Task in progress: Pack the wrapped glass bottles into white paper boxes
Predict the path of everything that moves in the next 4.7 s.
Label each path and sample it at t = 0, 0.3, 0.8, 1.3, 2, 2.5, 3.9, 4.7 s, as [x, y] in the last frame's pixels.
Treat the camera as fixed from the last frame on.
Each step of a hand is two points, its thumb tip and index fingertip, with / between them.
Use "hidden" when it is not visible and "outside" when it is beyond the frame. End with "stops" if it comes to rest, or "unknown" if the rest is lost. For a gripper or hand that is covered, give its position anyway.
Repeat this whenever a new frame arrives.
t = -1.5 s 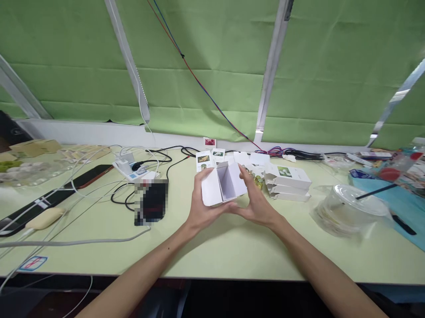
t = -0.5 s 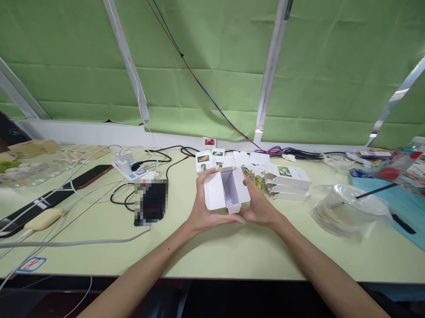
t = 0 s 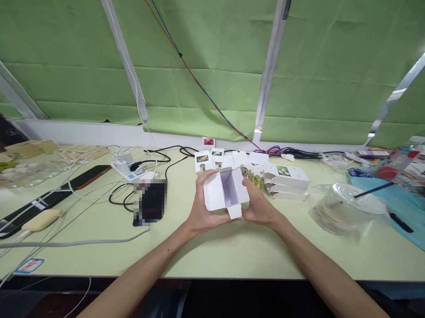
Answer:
left hand: [240, 220]/[215, 172] [239, 218]/[216, 172] [235, 210]/[216, 174] [234, 205]/[218, 177] [236, 210]/[219, 177] [234, 205]/[219, 178] [232, 202]/[225, 189] [230, 201]/[222, 190]
right hand: [230, 208]/[231, 191] [229, 209]/[227, 184] [226, 210]/[225, 183] [224, 215]/[226, 177] [225, 215]/[232, 173] [224, 219]/[233, 173] [225, 217]/[231, 182] [225, 219]/[230, 184]

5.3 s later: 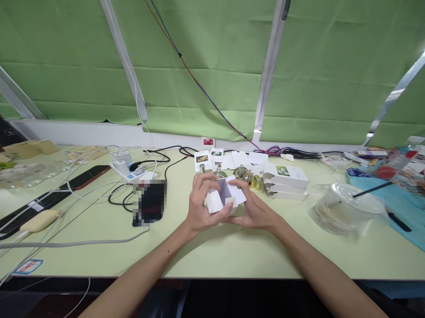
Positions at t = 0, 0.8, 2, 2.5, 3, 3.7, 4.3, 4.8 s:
white paper box with red picture: [226, 195] [225, 195] [226, 195] [225, 193] [223, 192] [224, 193] [229, 194] [231, 183]
left hand: [229, 201]/[221, 192] [223, 195]/[221, 186] [227, 196]/[223, 185] [223, 194]/[225, 182] [219, 195]/[225, 184] [223, 194]/[227, 179] [227, 196]/[232, 180] [217, 196]/[213, 170]
right hand: [224, 220]/[228, 184] [224, 220]/[230, 176] [224, 219]/[231, 172] [224, 216]/[233, 170] [223, 215]/[232, 170] [223, 215]/[232, 170] [223, 215]/[235, 166] [226, 206]/[238, 164]

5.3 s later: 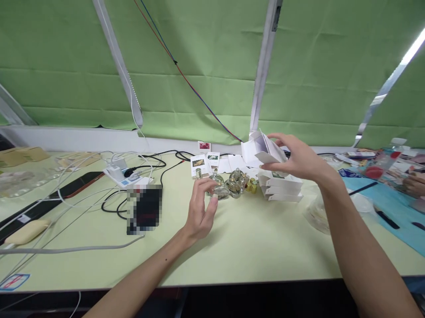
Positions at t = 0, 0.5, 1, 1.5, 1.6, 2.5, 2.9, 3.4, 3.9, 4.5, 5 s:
white paper box with red picture: [266, 151] [275, 165] [275, 170] [274, 170] [274, 170] [274, 170] [274, 171] [273, 171] [272, 170] [252, 197] [251, 206]
left hand: [214, 197]/[218, 186] [216, 197]/[220, 189] [217, 197]/[221, 190] [217, 198]/[222, 191] [217, 198]/[222, 191] [218, 198]/[222, 192] [218, 198]/[222, 191] [234, 218]/[234, 218] [233, 219]/[233, 218] [230, 210]/[222, 196] [235, 216]/[232, 204]
right hand: [262, 166]/[265, 138] [273, 176]/[271, 155] [273, 184]/[267, 159] [274, 181]/[266, 160] [275, 181]/[267, 160] [274, 181]/[268, 158] [276, 185]/[268, 159] [273, 185]/[266, 160] [273, 180]/[265, 156] [257, 210]/[237, 193] [254, 207]/[240, 200]

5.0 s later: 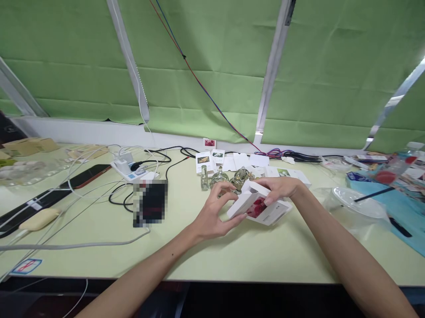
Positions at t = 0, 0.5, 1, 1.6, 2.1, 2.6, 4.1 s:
white paper box with red picture: [260, 205] [260, 204] [259, 207] [242, 182] [253, 179] [282, 164] [281, 169]
left hand: [243, 215]/[241, 203] [244, 219]/[250, 207] [247, 220]/[248, 206] [240, 200]/[238, 200] [240, 213]/[238, 183] [240, 215]/[243, 200] [242, 219]/[244, 207]
right hand: [265, 207]/[248, 198] [265, 208]/[247, 200] [255, 203]/[242, 196] [243, 211]/[236, 176] [259, 200]/[239, 168] [289, 180]/[271, 155] [287, 185]/[271, 157]

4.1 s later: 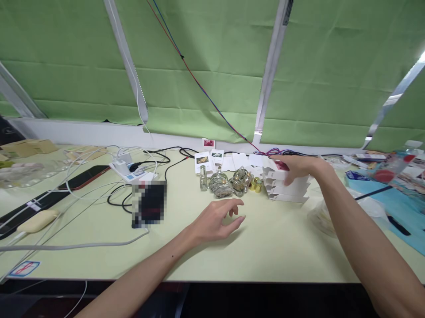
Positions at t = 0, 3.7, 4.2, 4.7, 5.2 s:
white paper box with red picture: [280, 168] [299, 162] stops
left hand: [241, 219]/[244, 207] [245, 223]/[246, 214] [248, 217]/[247, 216] [250, 206]/[248, 212] [253, 207]/[250, 214]

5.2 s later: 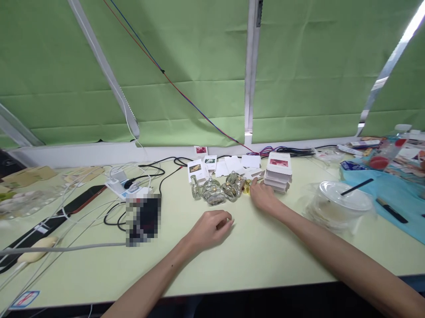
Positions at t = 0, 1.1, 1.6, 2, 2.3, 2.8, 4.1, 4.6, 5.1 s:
flattened white box with barcode: [246, 163] [246, 163] [246, 163] [246, 163] [246, 163] [231, 169] [216, 178] [202, 197] [201, 210]
left hand: [230, 221]/[229, 228] [232, 224]/[230, 233] [227, 225]/[225, 234] [227, 226]/[224, 236] [225, 228]/[223, 238] [224, 229]/[221, 240] [209, 206]/[197, 214] [206, 205]/[197, 205] [197, 210]/[198, 200]
right hand: [258, 192]/[256, 178] [246, 173]/[244, 167] unknown

